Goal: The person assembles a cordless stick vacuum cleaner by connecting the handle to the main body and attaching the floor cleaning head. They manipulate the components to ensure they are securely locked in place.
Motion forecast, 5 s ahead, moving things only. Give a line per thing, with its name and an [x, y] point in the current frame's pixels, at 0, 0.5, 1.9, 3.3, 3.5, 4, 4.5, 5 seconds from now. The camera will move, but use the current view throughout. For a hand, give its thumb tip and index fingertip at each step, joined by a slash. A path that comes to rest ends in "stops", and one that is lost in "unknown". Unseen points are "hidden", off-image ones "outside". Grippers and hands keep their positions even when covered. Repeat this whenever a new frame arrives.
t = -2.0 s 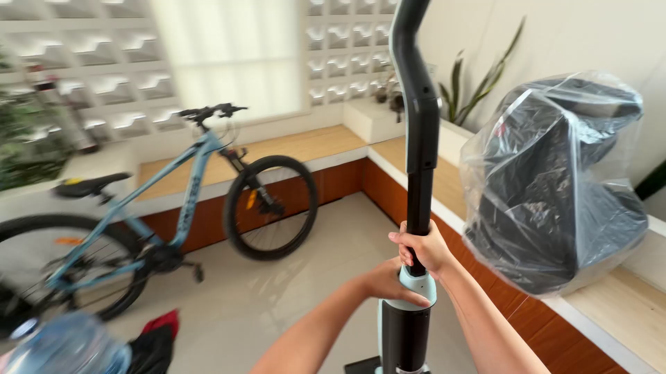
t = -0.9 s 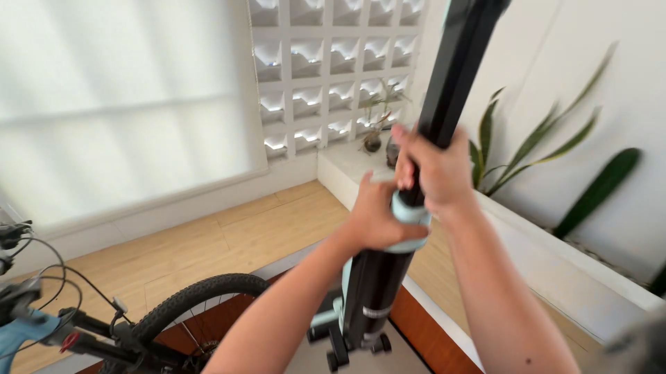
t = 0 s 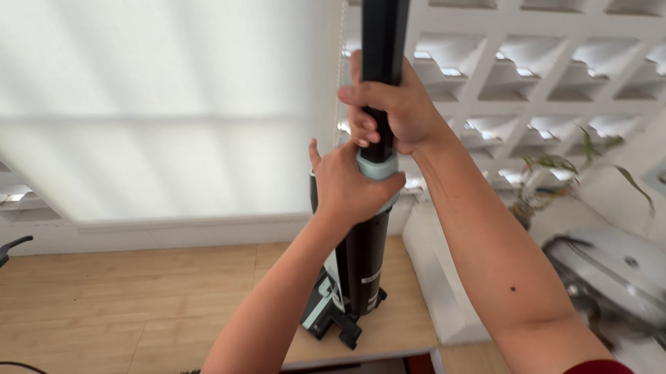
mint and black stick vacuum cleaner: [366, 229] [377, 182] [469, 206] [410, 227] [387, 223] [288, 243] [150, 283] [103, 295]
left hand: [400, 181]/[372, 165] [398, 142]/[379, 121] [498, 163]/[478, 160] [450, 216]/[449, 211] [426, 214]/[424, 209] [321, 239]/[321, 233] [211, 275]/[214, 271] [178, 282]/[176, 284]
right hand: [343, 95]/[377, 97] [353, 59]/[372, 69] [502, 104]/[514, 105] [575, 185]/[577, 175] [539, 182]/[542, 174] [399, 215]/[407, 203] [271, 257]/[278, 243] [228, 269]/[235, 257]

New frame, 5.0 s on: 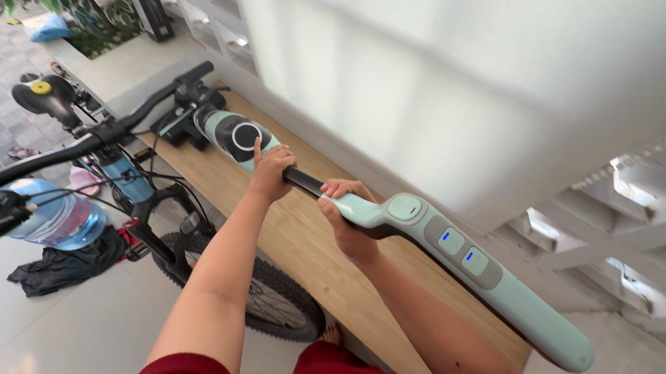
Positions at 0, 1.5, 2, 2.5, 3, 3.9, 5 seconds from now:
mint and black stick vacuum cleaner: [243, 143] [311, 144] [263, 116] [278, 109] [324, 148] [276, 114] [402, 243]
left hand: [296, 171]/[293, 171] [363, 171]/[351, 174] [309, 157]/[298, 156] [316, 151]/[316, 151] [368, 185]/[359, 180] [312, 152]/[311, 147] [462, 210]/[456, 210]
right hand: [322, 201]/[334, 196] [459, 221]/[485, 218] [345, 188]/[358, 185] [392, 161]/[404, 162] [507, 199]/[526, 207] [363, 159]/[370, 166] outside

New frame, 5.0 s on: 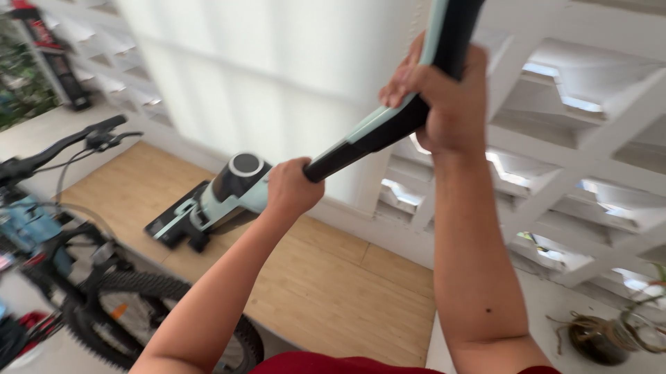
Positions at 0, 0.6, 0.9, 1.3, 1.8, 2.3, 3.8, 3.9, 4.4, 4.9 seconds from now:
mint and black stick vacuum cleaner: [248, 189] [204, 181] [149, 175] [131, 167] [207, 183] [277, 198] [239, 326] [226, 340] [259, 314] [272, 305]
left hand: [317, 172]/[315, 175] [264, 190]/[263, 189] [209, 194]/[209, 192] [201, 189]/[196, 189] [303, 167]/[294, 166] [398, 167]/[372, 181] [348, 339]/[371, 307] [339, 368]/[355, 335] [359, 345]/[381, 317] [369, 310]/[358, 291]
right hand: [404, 80]/[412, 74] [318, 141]/[328, 143] [241, 166]/[251, 173] [229, 162]/[236, 164] [352, 64]/[361, 64] outside [267, 205]/[304, 275] [252, 222]/[295, 295] [310, 248]/[324, 304] [292, 212]/[317, 255]

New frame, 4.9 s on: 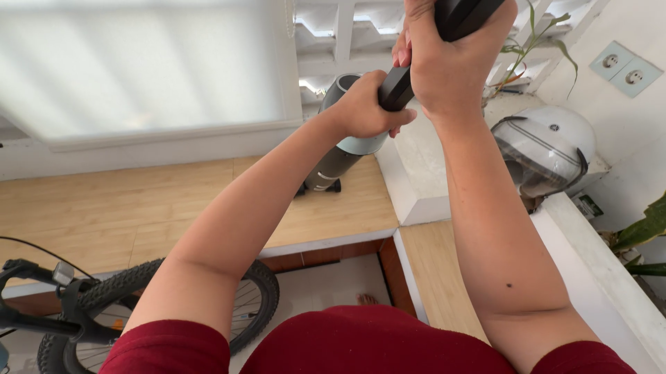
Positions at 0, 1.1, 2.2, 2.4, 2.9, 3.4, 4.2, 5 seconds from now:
mint and black stick vacuum cleaner: [356, 145] [383, 107] [460, 93] [449, 93] [446, 82] [458, 88] [346, 120] [466, 79]
left hand: [412, 119]/[394, 119] [468, 52]/[434, 56] [566, 15]/[528, 22] outside outside [464, 117]/[440, 67] [320, 172]/[277, 114] [421, 109]/[411, 85]

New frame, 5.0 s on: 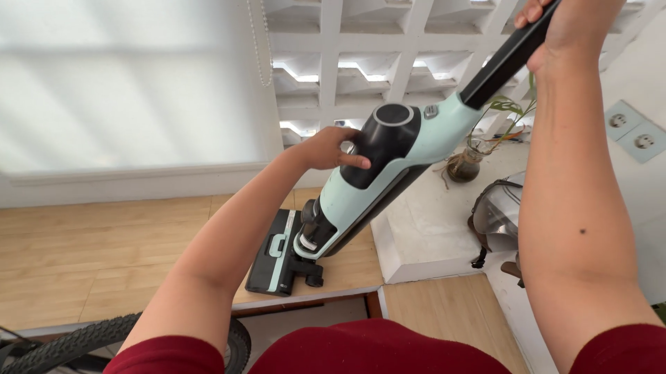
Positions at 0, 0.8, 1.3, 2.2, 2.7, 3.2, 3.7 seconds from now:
mint and black stick vacuum cleaner: [408, 143] [301, 189] [268, 194] [425, 221] [392, 199] [364, 210] [371, 251]
left hand: [367, 169]/[362, 140] [287, 218]/[267, 146] [255, 223]/[247, 157] [381, 235]/[420, 164] [355, 228]/[366, 136] [434, 209]/[438, 148] [480, 227]/[433, 220]
right hand: outside/[562, 2] [397, 114]/[408, 116] [357, 127]/[370, 131] outside/[654, 84] unknown

